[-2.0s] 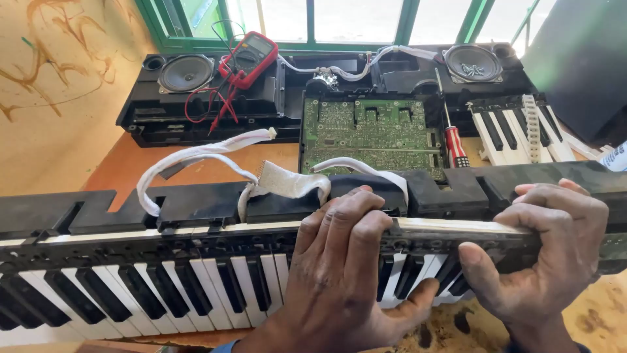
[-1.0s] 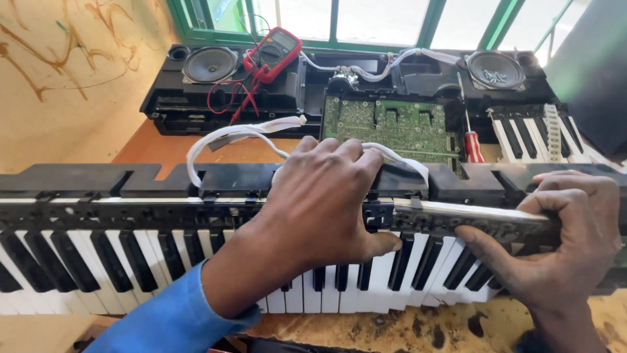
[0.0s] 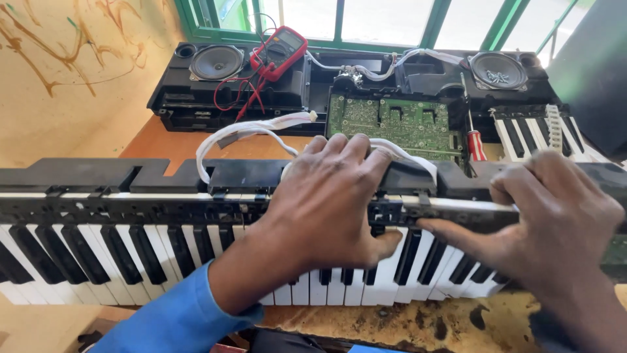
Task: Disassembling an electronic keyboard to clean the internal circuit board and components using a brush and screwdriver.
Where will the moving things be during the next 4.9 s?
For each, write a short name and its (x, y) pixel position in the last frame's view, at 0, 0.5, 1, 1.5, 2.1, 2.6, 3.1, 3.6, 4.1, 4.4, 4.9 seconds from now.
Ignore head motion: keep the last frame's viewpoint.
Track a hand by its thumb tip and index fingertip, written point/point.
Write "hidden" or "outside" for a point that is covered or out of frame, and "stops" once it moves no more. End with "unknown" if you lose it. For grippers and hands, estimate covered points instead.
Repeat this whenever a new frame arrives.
one-octave key section: (456, 250) (451, 234) (443, 230) (510, 151) (541, 84) (423, 136) (408, 81) (410, 77) (489, 55) (495, 60) (509, 57)
one-octave key section: (338, 275) (331, 239) (328, 227) (325, 219) stops
green main circuit board in black housing: (392, 130) (392, 130) (392, 130) (392, 130) (392, 130) (392, 130) (392, 130) (392, 130) (409, 122) (403, 120) (400, 101)
left hand: (400, 244)/(387, 153) (392, 219)/(379, 146) (383, 176)/(368, 152) (378, 173)/(361, 157) (377, 160)/(364, 137) (336, 60)/(393, 105) (368, 105)/(370, 87) (377, 108)/(370, 95) (355, 108)/(323, 116) (344, 104)/(330, 123) (331, 71)/(321, 88)
right hand: (426, 229)/(509, 204) (440, 204)/(458, 172) (418, 175)/(453, 192) (497, 75)/(503, 129) (473, 107)/(441, 119) (445, 96)/(429, 117) (508, 29)/(493, 49) (436, 97)/(438, 102) (512, 83)/(503, 88) (514, 88)/(511, 96) (520, 92)/(503, 94)

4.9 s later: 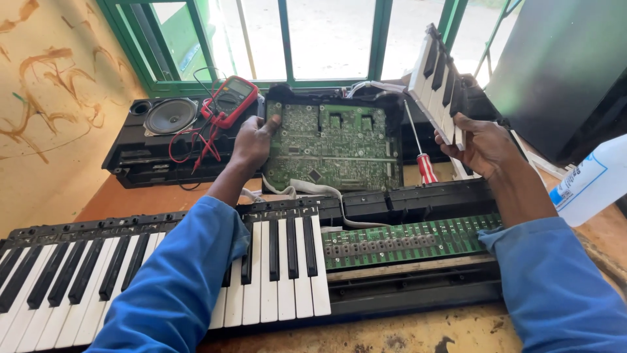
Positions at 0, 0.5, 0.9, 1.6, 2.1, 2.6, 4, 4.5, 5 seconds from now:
one-octave key section: (438, 86) (437, 87) (405, 108) (372, 145) (373, 146) (359, 161) stops
green main circuit board in black housing: (331, 143) (299, 93) (297, 93) (296, 86) (296, 62) (333, 46) hidden hidden hidden
grey rubber contact strip: (382, 245) (382, 245) (382, 245) (382, 245) (382, 245) (382, 245) (382, 245) (382, 245) (399, 249)
left hand: (278, 115)/(272, 130) (237, 86)/(238, 109) (250, 81)/(241, 104) (243, 72)/(233, 86) (240, 68)/(234, 89) (284, 54)/(263, 83) (393, 66)/(382, 84) (395, 113)/(389, 112) (369, 259)/(376, 239)
right hand: (455, 116)/(443, 118) (453, 117)/(445, 117) (427, 125)/(428, 124) (404, 153)/(411, 150) (392, 155)/(416, 140) (397, 136)/(401, 139) unknown

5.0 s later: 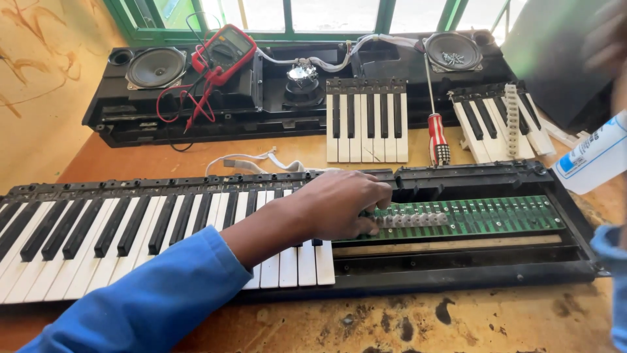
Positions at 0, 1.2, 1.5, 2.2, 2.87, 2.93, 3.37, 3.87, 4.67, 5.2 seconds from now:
grey rubber contact strip: (407, 220) (395, 150) (371, 105) (369, 113) (358, 117) stops
wooden-handled brush: (625, 236) (625, 236) (625, 236) (625, 236) (625, 236) (625, 236) outside (552, 186) (418, 191) (537, 204)
left hand: (375, 230)/(383, 209) (366, 165)/(373, 146) (352, 118)/(360, 94) (357, 134)/(360, 115) (359, 172)/(360, 165) (358, 174)/(359, 168) (361, 179)/(362, 178) (357, 185)/(361, 179) (329, 164)/(361, 169) (328, 167)/(361, 172)
right hand: (571, 80)/(567, 81) (407, 160)/(400, 152) (376, 112)/(376, 103) (453, 94)/(458, 90) (588, 207)/(600, 211) (584, 215)/(599, 216) (618, 218)/outside (588, 165)/(552, 168) (431, 176)/(453, 179) (532, 185)/(551, 194)

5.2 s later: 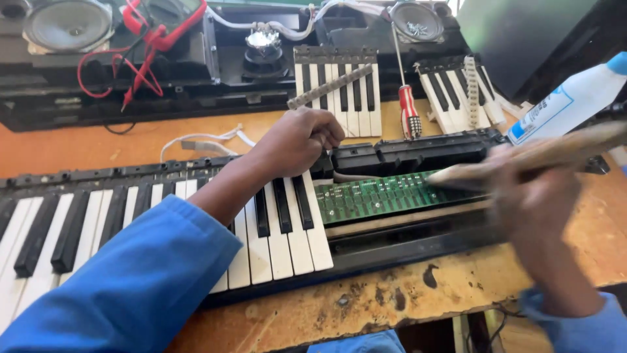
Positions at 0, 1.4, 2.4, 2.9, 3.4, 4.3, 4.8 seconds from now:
black keyboard frame with keys: (279, 226) (279, 226) (279, 226) (279, 226) (279, 226) (261, 228) (269, 227)
wooden-handled brush: (539, 159) (401, 185) (458, 134) (333, 235) (505, 178) (549, 188) (549, 188)
left hand: (308, 138)/(342, 142) (317, 137)/(341, 143) (321, 137)/(340, 143) (318, 136)/(338, 144) (321, 136)/(341, 144) (317, 138)/(335, 142) (308, 124)/(322, 126)
right hand: (504, 146)/(519, 153) (375, 180)/(395, 190) (424, 134)/(462, 107) (334, 192)/(361, 201) (466, 166)/(498, 173) unknown

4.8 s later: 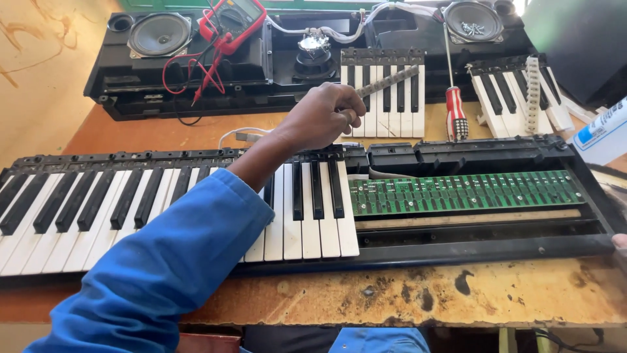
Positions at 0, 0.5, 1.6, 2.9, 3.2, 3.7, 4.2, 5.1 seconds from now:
one-octave key section: (311, 202) (317, 199) (317, 199) (317, 199) (316, 200) (312, 201) (313, 189) (313, 185)
left hand: (352, 114)/(364, 116) (357, 133)/(362, 132) (279, 118)/(288, 128) (296, 146)/(298, 138) (297, 142)/(302, 145) (301, 146)/(278, 143) (318, 156)/(277, 139) (320, 153)/(277, 122)

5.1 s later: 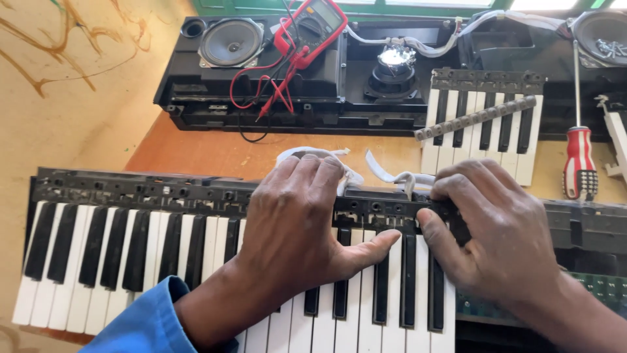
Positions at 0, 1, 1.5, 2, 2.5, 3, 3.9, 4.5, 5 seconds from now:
one-octave key section: (384, 275) (381, 269) (384, 269) (388, 261) (385, 261) (385, 262) (379, 275) (388, 288) (386, 293)
left hand: (397, 234)/(344, 182) (377, 241)/(314, 197) (368, 234)/(318, 201) (365, 245)/(297, 202) (360, 251)/(320, 180) (352, 254)/(327, 181) (342, 246)/(323, 195) (346, 231)/(337, 207) (345, 218)/(347, 203)
right hand: (422, 212)/(434, 199) (427, 218)/(443, 207) (426, 217)/(438, 202) (434, 230)/(451, 213) (428, 220)/(443, 199) (425, 222)/(446, 205) (421, 210)/(414, 192) (415, 193)/(411, 196) (409, 203)/(408, 204)

